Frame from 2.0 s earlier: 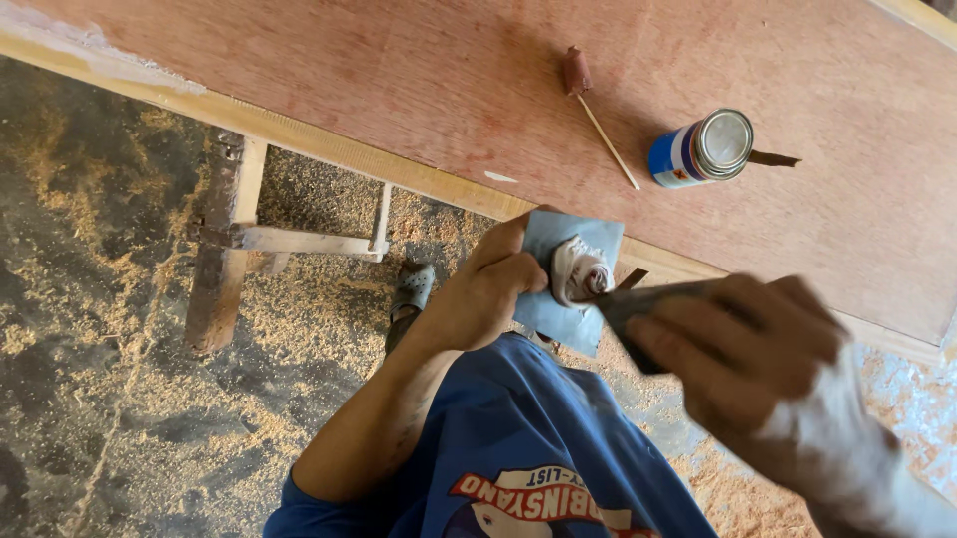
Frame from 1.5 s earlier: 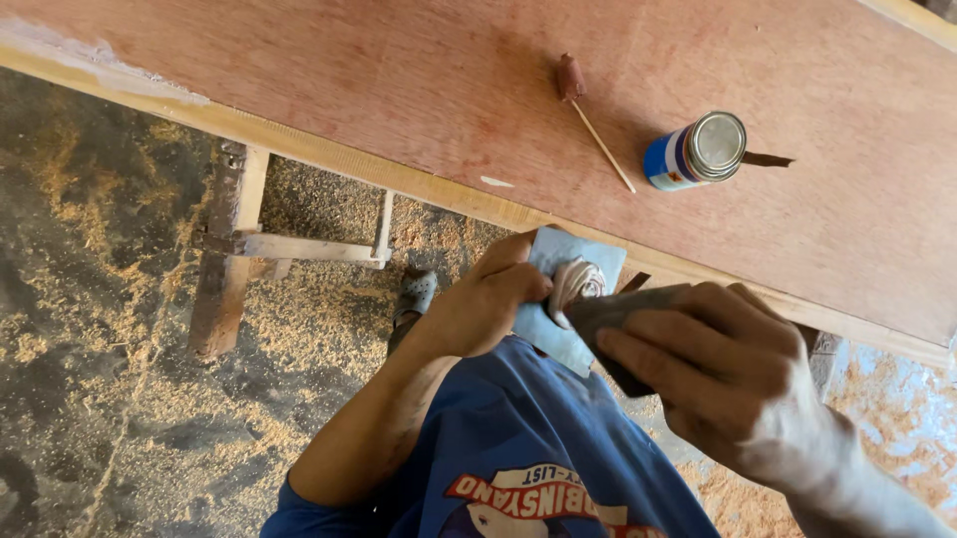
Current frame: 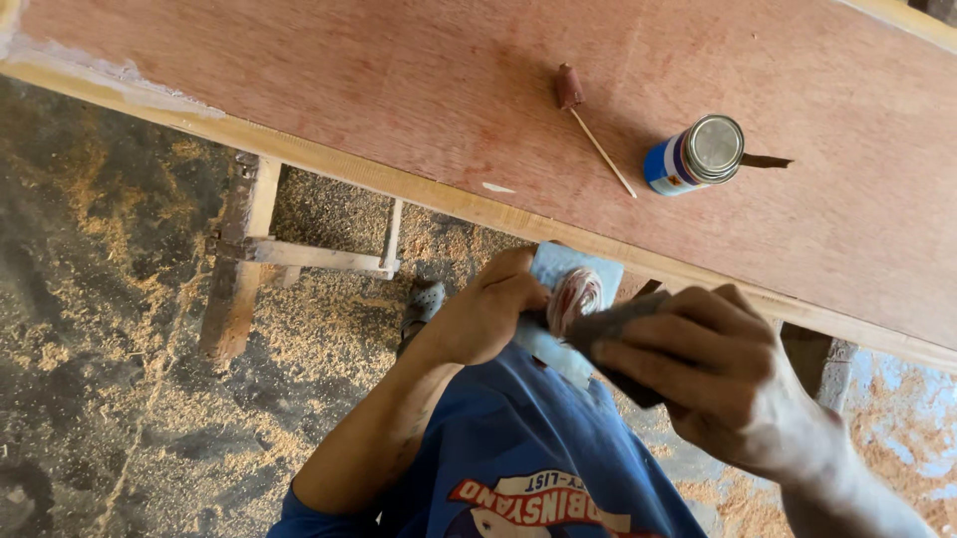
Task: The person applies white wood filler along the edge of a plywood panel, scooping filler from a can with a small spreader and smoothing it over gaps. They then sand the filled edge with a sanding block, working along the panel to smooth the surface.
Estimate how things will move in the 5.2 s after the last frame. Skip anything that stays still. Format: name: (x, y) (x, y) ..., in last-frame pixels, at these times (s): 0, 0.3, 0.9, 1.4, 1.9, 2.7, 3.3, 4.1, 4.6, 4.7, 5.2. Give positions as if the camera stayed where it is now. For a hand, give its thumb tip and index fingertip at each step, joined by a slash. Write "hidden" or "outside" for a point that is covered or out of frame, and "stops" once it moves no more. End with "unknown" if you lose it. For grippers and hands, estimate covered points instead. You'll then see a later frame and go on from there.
flat metal putty scraper: (625, 341) (627, 340) (627, 352) (622, 342) (630, 326) (628, 338) (633, 358) (649, 349) (630, 357) (659, 328) (645, 361)
right hand: (667, 359)/(613, 334) (666, 364)/(620, 336) (658, 350)/(608, 329) (661, 359)/(609, 327) (659, 348)/(614, 322) (666, 368)/(609, 332) (656, 358)/(615, 335) (651, 348)/(615, 322) (649, 359)/(609, 334) (657, 341)/(626, 315) (665, 359)/(624, 330)

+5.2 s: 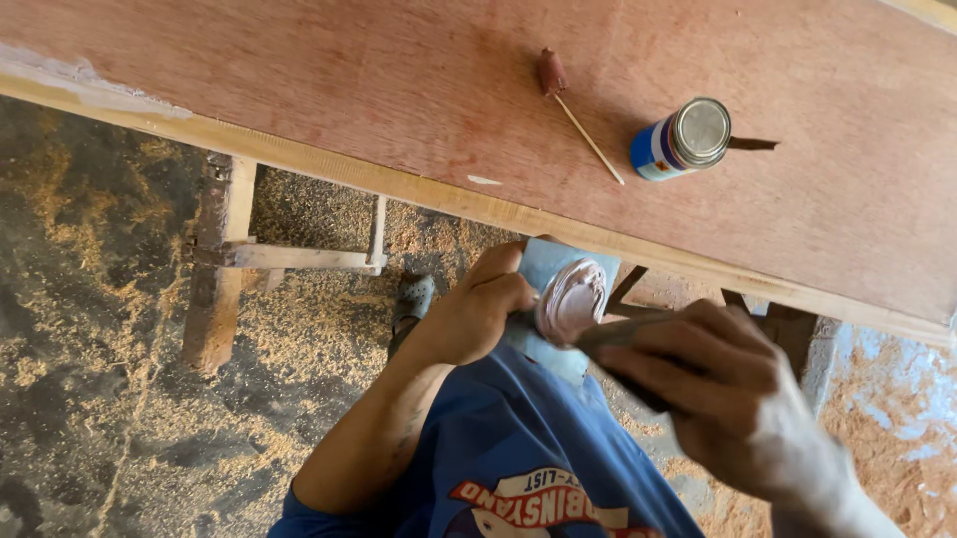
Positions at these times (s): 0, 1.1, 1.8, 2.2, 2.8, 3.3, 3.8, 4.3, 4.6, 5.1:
flat metal putty scraper: (562, 305) (562, 307) (558, 307) (559, 314) (546, 309) (536, 304) (550, 310) (551, 311) (552, 313) (544, 307)
flat metal putty scraper: (634, 356) (643, 305) (631, 358) (655, 321) (645, 317) (593, 352) (609, 330) (646, 306) (641, 308) (645, 324)
left hand: (529, 304)/(522, 300) (524, 305)/(517, 302) (525, 308)/(520, 304) (526, 310)/(525, 300) (506, 301)/(535, 263) (504, 304)/(516, 286) (514, 308)/(506, 303) (521, 309)/(510, 308) (522, 305)/(517, 298) (511, 305)/(511, 302)
right hand: (654, 353)/(612, 326) (656, 330)/(614, 307) (666, 365)/(611, 342) (663, 349)/(623, 328) (650, 333)/(609, 299) (637, 382)/(579, 335) (649, 385)/(584, 333) (655, 335)/(610, 312) (655, 328)/(603, 308) (683, 345)/(609, 316)

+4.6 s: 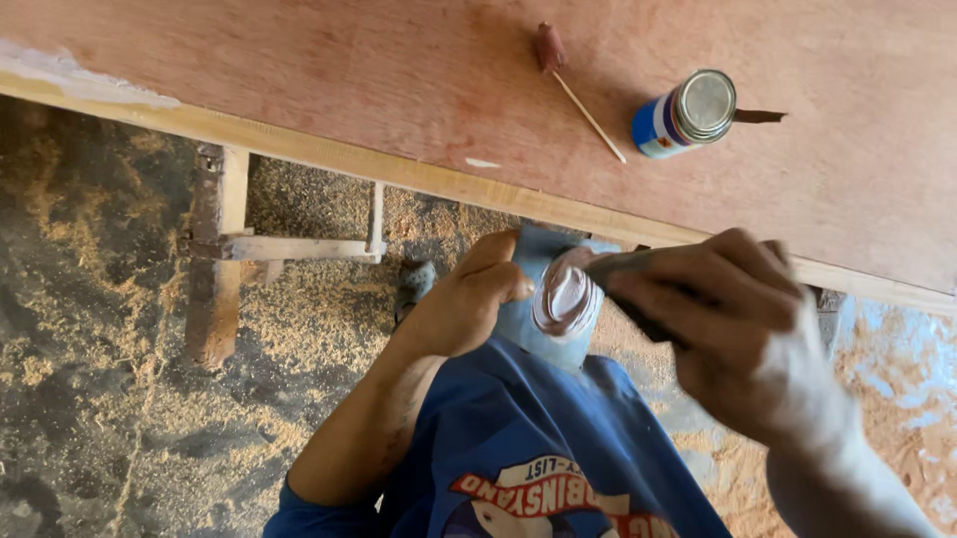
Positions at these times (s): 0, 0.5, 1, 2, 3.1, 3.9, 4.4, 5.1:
flat metal putty scraper: (553, 297) (545, 292) (544, 284) (543, 295) (541, 297) (544, 271) (558, 274) (537, 255)
flat metal putty scraper: (646, 290) (650, 307) (627, 339) (640, 289) (651, 297) (648, 315) (689, 335) (678, 288)
left hand: (522, 290)/(517, 283) (512, 291)/(511, 287) (510, 280)/(521, 262) (508, 296)/(506, 292) (511, 297)/(508, 291) (486, 244)/(531, 219) (501, 248)/(545, 223) (491, 241)/(520, 214)
right hand: (661, 310)/(606, 291) (689, 327)/(613, 299) (667, 341)/(607, 317) (651, 309)/(595, 293) (655, 315)/(604, 294) (643, 352)/(628, 315) (696, 326)/(696, 286) (684, 291)/(704, 276)

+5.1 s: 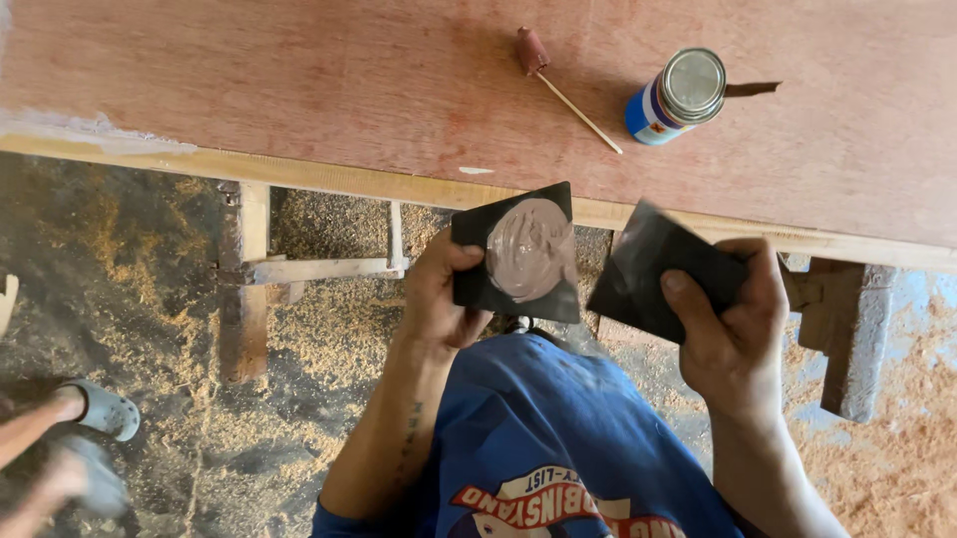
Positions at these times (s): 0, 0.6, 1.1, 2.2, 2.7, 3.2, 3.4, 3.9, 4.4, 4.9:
flat metal putty scraper: (517, 257) (527, 252) (522, 262) (562, 289) (548, 243) (609, 237) (585, 237) (549, 240) (548, 248) (532, 249)
flat metal putty scraper: (661, 278) (618, 318) (692, 297) (616, 280) (676, 323) (689, 316) (655, 301) (641, 295) (665, 273) (599, 316)
left hand: (469, 247)/(498, 218) (489, 248)/(509, 239) (479, 244)/(497, 218) (560, 211)/(577, 223) (523, 192)/(543, 201) (570, 212)/(610, 191) (549, 215)/(587, 193) (508, 222)/(534, 198) (516, 223)/(549, 203) (499, 230)/(525, 214)
right hand: (667, 280)/(688, 263) (629, 323)/(649, 305) (693, 289)/(708, 260) (603, 261)/(610, 245) (687, 310)/(684, 282) (692, 350)/(712, 331) (656, 318)/(659, 301) (641, 308)/(641, 287) (672, 248)/(661, 224) (595, 292)/(584, 278)

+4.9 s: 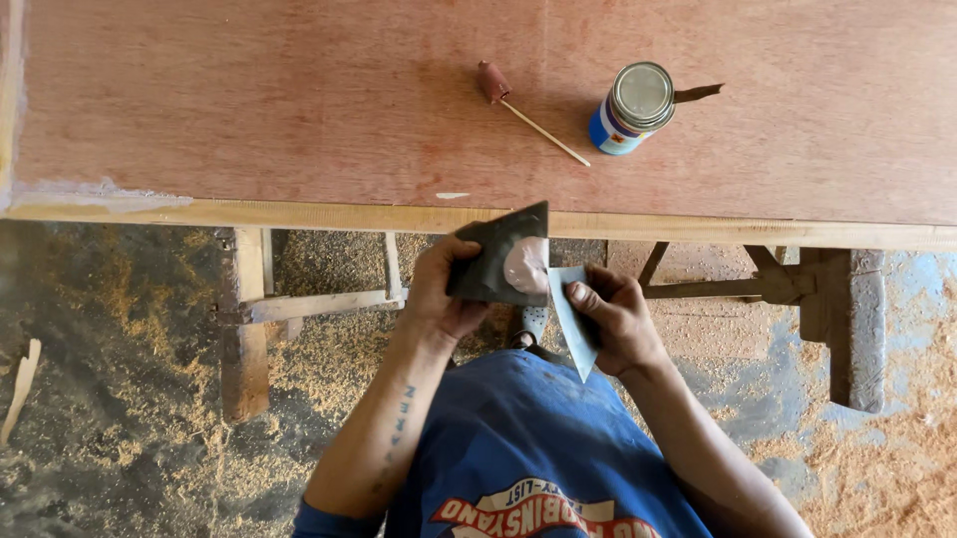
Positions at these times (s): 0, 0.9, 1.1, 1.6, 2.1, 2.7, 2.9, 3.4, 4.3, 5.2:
flat metal putty scraper: (504, 259) (442, 272) (379, 313) (378, 342) (236, 378) (146, 342) (175, 316) (113, 197) (226, 168) (207, 155)
flat metal putty scraper: (576, 317) (620, 327) (626, 337) (597, 326) (267, 438) (95, 363) (114, 336) (195, 327) (220, 233) (282, 236)
left hand: (471, 244)/(495, 228) (402, 278)/(413, 251) (340, 320)/(361, 287) (341, 360)/(358, 327) (192, 380)/(219, 351) (124, 334)/(123, 335) (155, 312)/(155, 310) (79, 195)/(107, 174) (215, 144)/(217, 149) (186, 132)/(200, 127)
right hand: (568, 293)/(559, 283) (635, 323)/(630, 304) (656, 330)/(631, 311) (625, 309)/(597, 308) (268, 458)/(263, 439) (90, 406)/(81, 388) (106, 358)/(110, 344) (207, 311)/(203, 322) (201, 243)/(207, 233) (257, 247)/(264, 239)

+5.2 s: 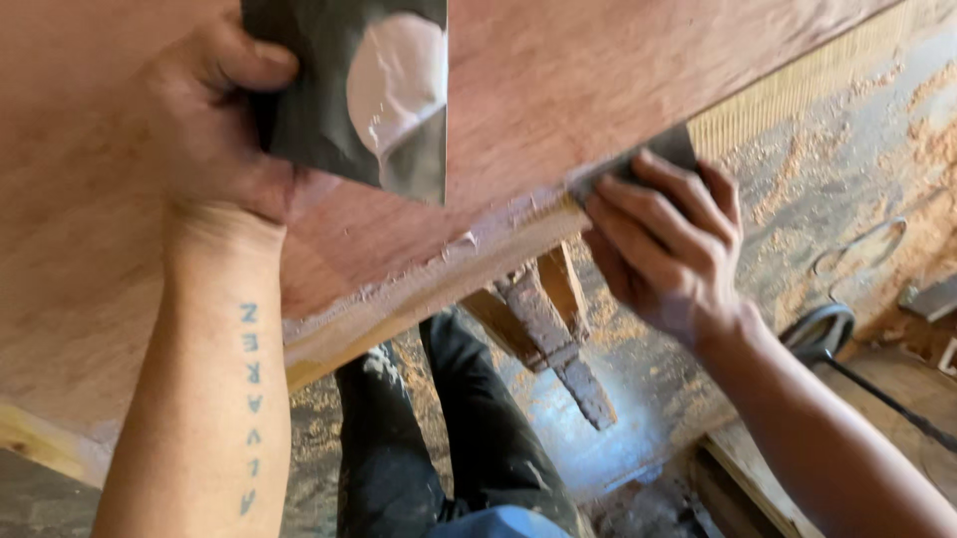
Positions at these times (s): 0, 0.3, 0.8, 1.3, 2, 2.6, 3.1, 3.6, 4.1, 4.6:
flat metal putty scraper: (356, 82) (336, 75) (392, 96) (442, 104) (417, 104) (347, 103) (379, 124) (457, 135) (507, 148) (493, 69)
flat metal putty scraper: (637, 173) (648, 190) (532, 251) (502, 288) (549, 232) (556, 210) (512, 258) (558, 210) (574, 249) (535, 254)
left hand: (258, 45)/(289, 6) (266, 53)/(305, 28) (309, 77)/(351, 54) (376, 71)/(385, 70) (343, 80)/(381, 48) (270, 82)/(323, 40) (303, 115)/(359, 68) (408, 152)/(426, 149) (473, 137)/(486, 153) (413, 63)/(447, 2)
right hand: (582, 218)/(588, 198) (597, 223)/(599, 203) (490, 295)/(491, 266) (465, 324)/(464, 297) (507, 279)/(502, 247) (508, 275)/(503, 243) (466, 305)/(461, 266) (520, 262)/(528, 226) (551, 303)/(546, 275) (478, 296)/(480, 257)

